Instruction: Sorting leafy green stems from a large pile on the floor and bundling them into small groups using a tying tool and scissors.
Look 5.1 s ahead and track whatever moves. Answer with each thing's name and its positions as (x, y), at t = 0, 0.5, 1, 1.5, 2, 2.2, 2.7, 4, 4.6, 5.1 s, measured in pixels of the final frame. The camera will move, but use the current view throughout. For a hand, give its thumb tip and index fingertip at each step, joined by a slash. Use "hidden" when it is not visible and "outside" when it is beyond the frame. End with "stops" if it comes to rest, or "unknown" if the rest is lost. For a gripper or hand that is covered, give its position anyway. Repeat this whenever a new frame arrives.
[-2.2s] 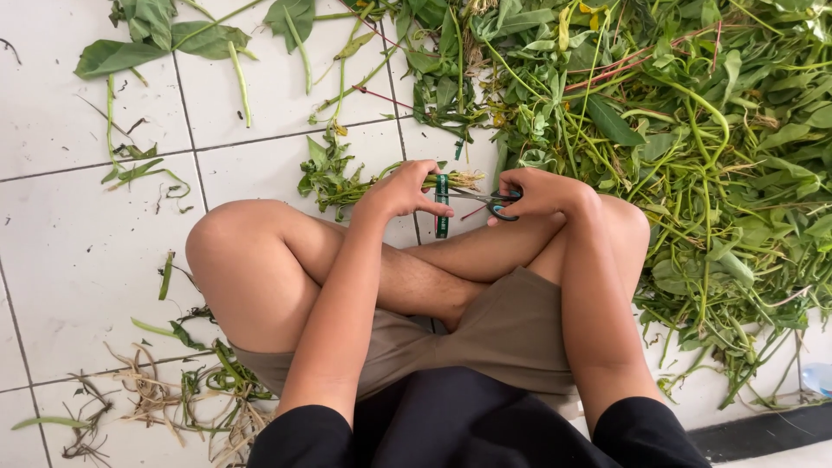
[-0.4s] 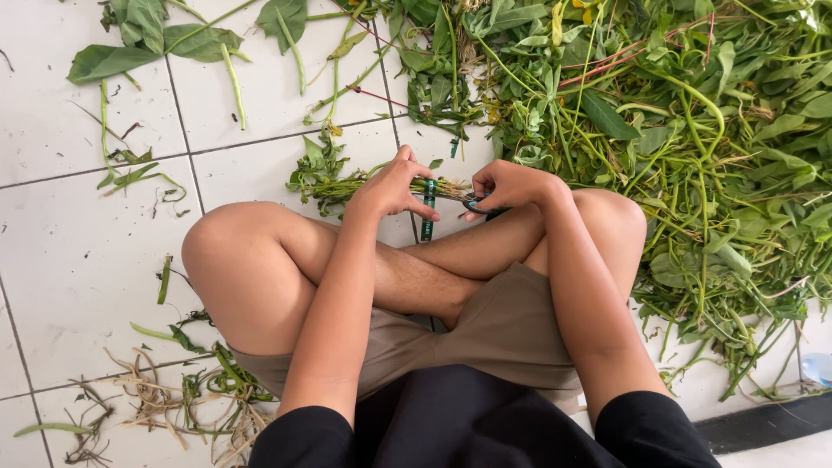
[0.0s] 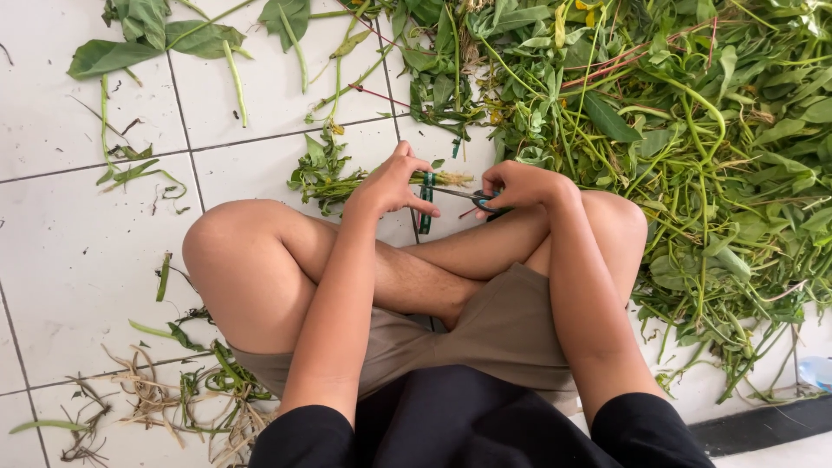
dark-handled scissors: (472, 198) (473, 160) (464, 162) stops
green tape roll: (426, 203) (425, 176) (425, 176) (428, 156) (418, 122) stops
taped bundle of green stems: (356, 186) (339, 153) (343, 156) (343, 159) (352, 156) (356, 151) (430, 35) outside stops
left hand: (440, 214)/(430, 178) (400, 140)/(379, 126) (401, 132)/(384, 127) (393, 127)/(378, 128) (412, 170)/(414, 154) (421, 163)/(425, 141) (442, 88)/(412, 50) (487, 132)/(484, 113) (519, 163)/(529, 145) (702, 96)/(703, 78)
right hand: (482, 214)/(493, 202) (471, 173)/(497, 168) (465, 153)/(486, 162) (419, 188)/(432, 169) (439, 155)/(428, 157) (441, 153)/(439, 170) (470, 97)/(452, 95) (483, 10)/(480, 3) (617, 70)/(597, 56) (685, 109)/(676, 101)

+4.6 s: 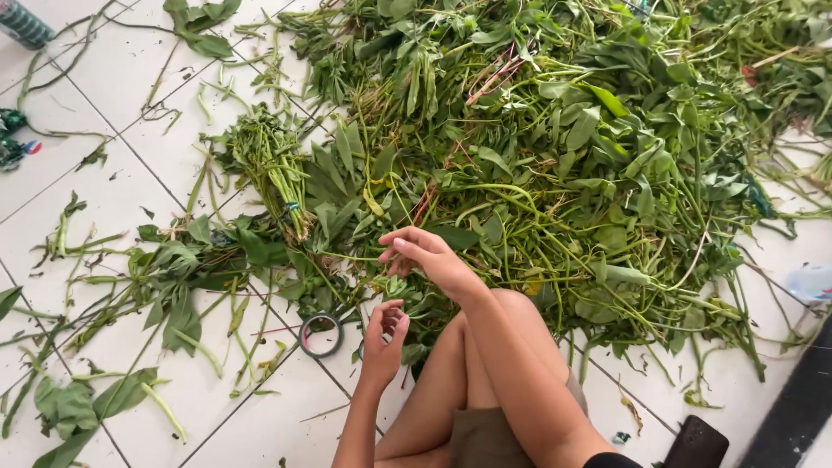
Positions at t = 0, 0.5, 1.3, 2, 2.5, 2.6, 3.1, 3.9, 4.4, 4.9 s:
red-stemmed leafy sprig: (501, 73) (501, 73) (494, 85) (507, 103) (507, 114) (503, 117) (452, 166) (239, 289) (286, 378) (282, 401)
left hand: (405, 322)/(404, 305) (477, 206)/(471, 195) (473, 153)/(469, 134) (493, 150)/(486, 145) (484, 165)/(482, 161) (480, 167)/(477, 163) (420, 224)/(418, 218) (301, 396)/(320, 375) (325, 360)/(326, 362) (390, 367)/(373, 368)
right hand: (399, 243)/(384, 243) (486, 210)/(480, 206) (494, 202)/(500, 200) (496, 201)/(490, 199) (502, 205)/(492, 203) (501, 205)/(492, 203) (482, 214)/(469, 213) (343, 374)/(320, 350) (357, 375)/(348, 365) (360, 347)/(350, 331)

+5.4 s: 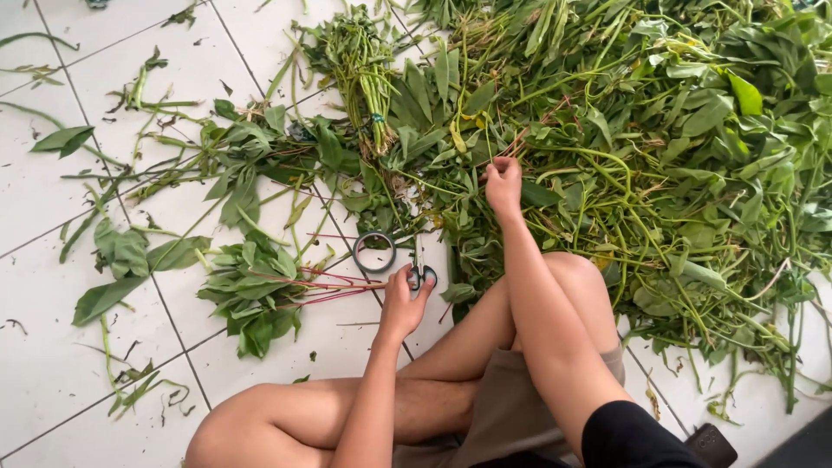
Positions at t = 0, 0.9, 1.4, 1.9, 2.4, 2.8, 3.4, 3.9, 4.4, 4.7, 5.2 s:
red-stemmed leafy sprig: (514, 146) (540, 106) (565, 85) (503, 63) (234, 267) (194, 252) (243, 268) (222, 282) stops
red-stemmed sprig with broad leaves: hidden hidden hidden hidden (319, 135) (319, 135) (319, 135) (319, 135) (319, 135) (319, 135) (324, 112)
tangled green leafy vine: (455, 208) (455, 208) (428, 213) (405, 241) (405, 241) (405, 241) (451, 228) (492, 165) (462, 212) hidden hidden
left hand: (432, 279)/(409, 267) (428, 277)/(409, 266) (406, 264)/(405, 252) (370, 246)/(371, 232) (288, 251)/(297, 235) (317, 255)/(324, 269) (382, 279)/(367, 258) (366, 284)/(360, 264) (375, 262)/(362, 251) (397, 238)/(388, 235) (390, 230)/(384, 225)
right hand: (492, 166)/(497, 161) (493, 143)/(497, 146) (511, 128)/(513, 133) (465, 162)/(463, 156) (351, 265)/(332, 236) (353, 272)/(346, 266) (441, 247)/(437, 229) (507, 194)/(505, 180) (406, 209)/(428, 200) (315, 192)/(322, 187) (324, 135)/(321, 127)

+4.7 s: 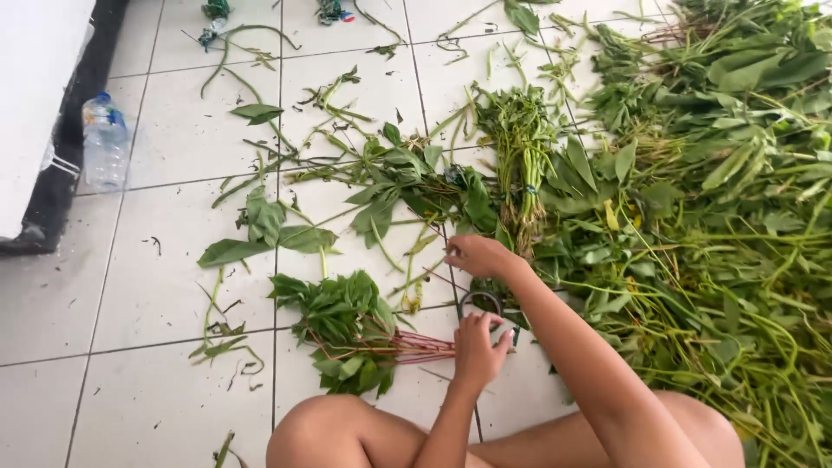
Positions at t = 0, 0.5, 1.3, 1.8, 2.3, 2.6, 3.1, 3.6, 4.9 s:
red-stemmed sprig with broad leaves: (471, 198) (472, 185) (411, 150) (454, 161) (414, 293) (416, 317) (472, 285) (555, 270) (632, 313)
left hand: (512, 334)/(502, 326) (505, 322)/(500, 314) (503, 312)/(497, 308) (471, 301)/(460, 287) (460, 293)/(456, 279) (483, 294)/(477, 291) (499, 312)/(482, 291) (519, 319)/(497, 280) (474, 183)/(440, 146)
right hand: (447, 259)/(452, 254) (461, 203)/(462, 196) (434, 143)/(449, 143) (469, 149)/(475, 134) (443, 281)/(446, 273) (489, 313)/(495, 307) (544, 304)/(530, 297) (605, 302)/(596, 299) (603, 308)/(605, 306)

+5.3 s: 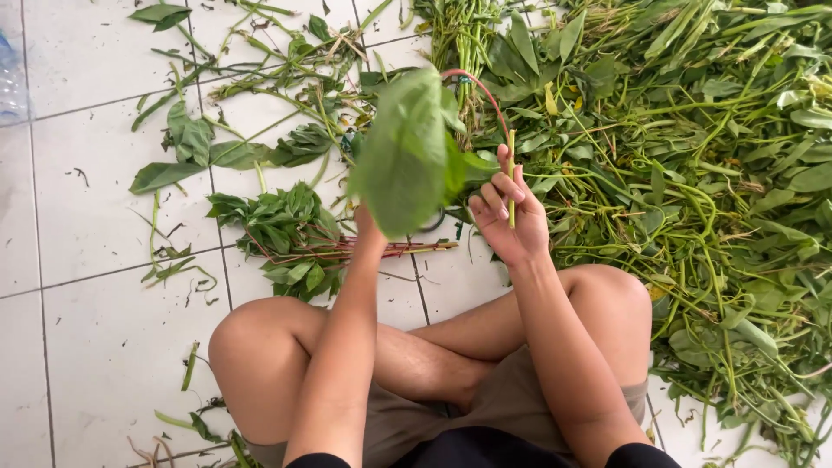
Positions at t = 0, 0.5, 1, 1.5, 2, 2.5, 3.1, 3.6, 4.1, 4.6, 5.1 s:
red-stemmed sprig with broad leaves: (468, 110) (465, 78) (452, 83) (406, 117) (327, 207) hidden hidden hidden hidden hidden hidden
bunch of red-stemmed leaves: hidden hidden hidden hidden hidden (299, 233) (327, 239) (316, 240) (330, 243) (322, 239) (344, 239)
small leafy offshoot: (449, 169) (447, 154) (321, 97) hidden hidden hidden hidden hidden hidden hidden hidden
left hand: (399, 196)/(392, 193) (406, 179)/(405, 182) (330, 119)/(332, 116) (416, 223)/(404, 198) (326, 184)/(343, 181) (380, 272)/(381, 210) (348, 262)/(323, 212) (320, 242)/(312, 243) (308, 228)/(292, 223) (347, 247)/(370, 201) (410, 253)/(412, 219)
right hand: (520, 167)/(505, 143) (519, 168)/(504, 144) (515, 168)/(499, 144) (473, 180)/(453, 161) (383, 240)/(382, 225) (395, 253)/(403, 241) (409, 254)/(418, 236) (392, 255)/(401, 223) (417, 233)/(424, 231) (412, 251)/(426, 235) (447, 244)/(452, 230)

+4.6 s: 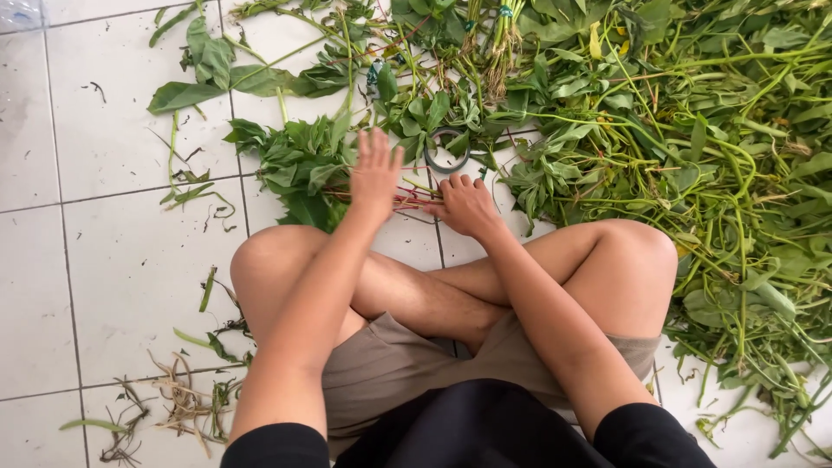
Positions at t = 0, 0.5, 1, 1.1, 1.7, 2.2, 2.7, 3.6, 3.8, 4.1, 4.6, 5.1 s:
green tape roll: (447, 149) (447, 149) (447, 149) (450, 160) (467, 163) (485, 139) (473, 136) (471, 128) (473, 121) (478, 123) stops
bunch of red-stemmed leaves: (341, 185) (362, 188) (370, 192) (369, 196) (365, 187) stops
left hand: (365, 196)/(393, 149) (428, 209)/(433, 173) (423, 197)/(425, 186) (424, 205)/(424, 186) (459, 163)/(464, 159) (492, 188)/(485, 176) (479, 168)/(476, 153) (477, 165)/(475, 158) (486, 170)/(479, 153) (488, 176)/(482, 152) (491, 183)/(489, 149) (485, 170)/(483, 144)
right hand: (432, 207)/(447, 192) (467, 203)/(474, 190) (462, 189)/(462, 171) (457, 187)/(460, 176) (466, 201)/(470, 185) (496, 168)/(491, 156) (472, 192)/(479, 179) (478, 185)/(482, 184) (475, 185)/(483, 182) (474, 185)/(486, 184) (478, 186)/(489, 182) (481, 186)/(487, 178)

